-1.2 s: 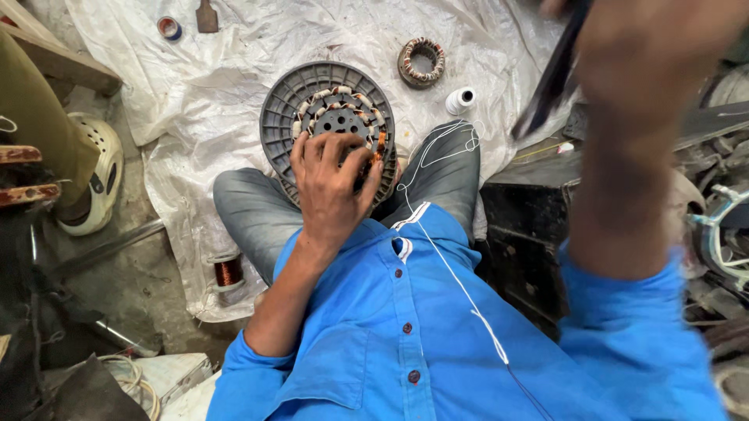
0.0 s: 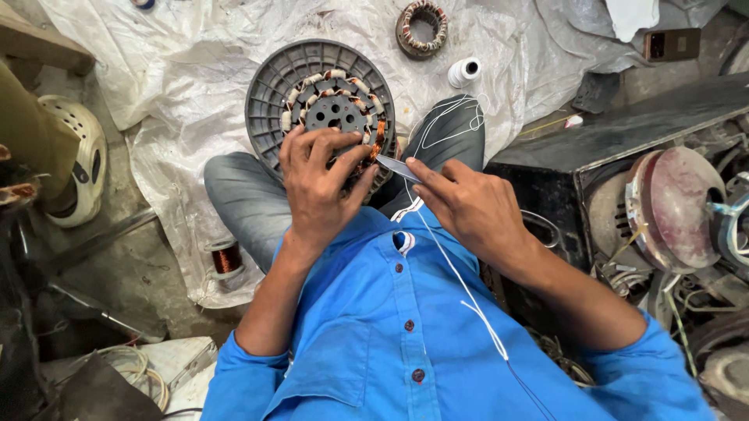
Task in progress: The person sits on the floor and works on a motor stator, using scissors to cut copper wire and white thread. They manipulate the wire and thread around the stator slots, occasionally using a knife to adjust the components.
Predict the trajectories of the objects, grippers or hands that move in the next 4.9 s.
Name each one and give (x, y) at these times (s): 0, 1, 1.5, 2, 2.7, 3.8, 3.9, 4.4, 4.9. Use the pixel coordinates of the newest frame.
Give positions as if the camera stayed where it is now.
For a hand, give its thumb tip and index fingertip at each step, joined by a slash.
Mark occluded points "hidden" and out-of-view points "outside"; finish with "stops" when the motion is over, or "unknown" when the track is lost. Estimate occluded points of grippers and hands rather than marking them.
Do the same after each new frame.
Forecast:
large metal scissors: (451, 194) (440, 197) (440, 196) (435, 195) (440, 195) (451, 177) (451, 179) (442, 180) (443, 177)
right hand: (415, 192)/(406, 159) (410, 187)/(390, 152) (400, 186)/(392, 153) (399, 187)/(390, 153) (398, 186)/(390, 152) (398, 174)/(392, 143) (397, 174)/(391, 143) (390, 173)/(383, 140) (392, 172)/(385, 136)

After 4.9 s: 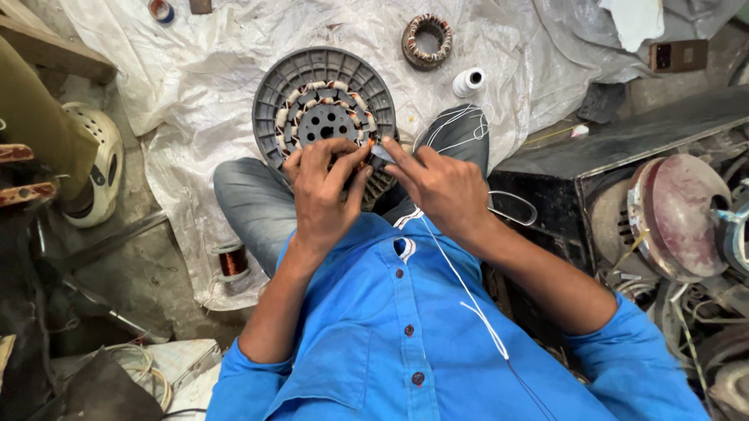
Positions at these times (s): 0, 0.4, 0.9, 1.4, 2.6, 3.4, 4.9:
large metal scissors: (442, 180) (497, 126) (397, 54) (366, 22) stops
short piece of thin copper wire: hidden hidden hidden hidden (395, 185) hidden (382, 169)
left hand: (367, 168)/(365, 145) (367, 172)/(362, 149) (330, 218)/(326, 204) (368, 231)/(367, 213) (354, 209)/(353, 198) (359, 216)/(347, 214) (331, 175)/(308, 153)
right hand: (392, 173)/(386, 139) (471, 123)/(481, 87) (378, 34)/(380, 13) (526, 99)/(504, 93) (426, 188)/(422, 174) (403, 210)/(392, 183) (402, 164)/(401, 157)

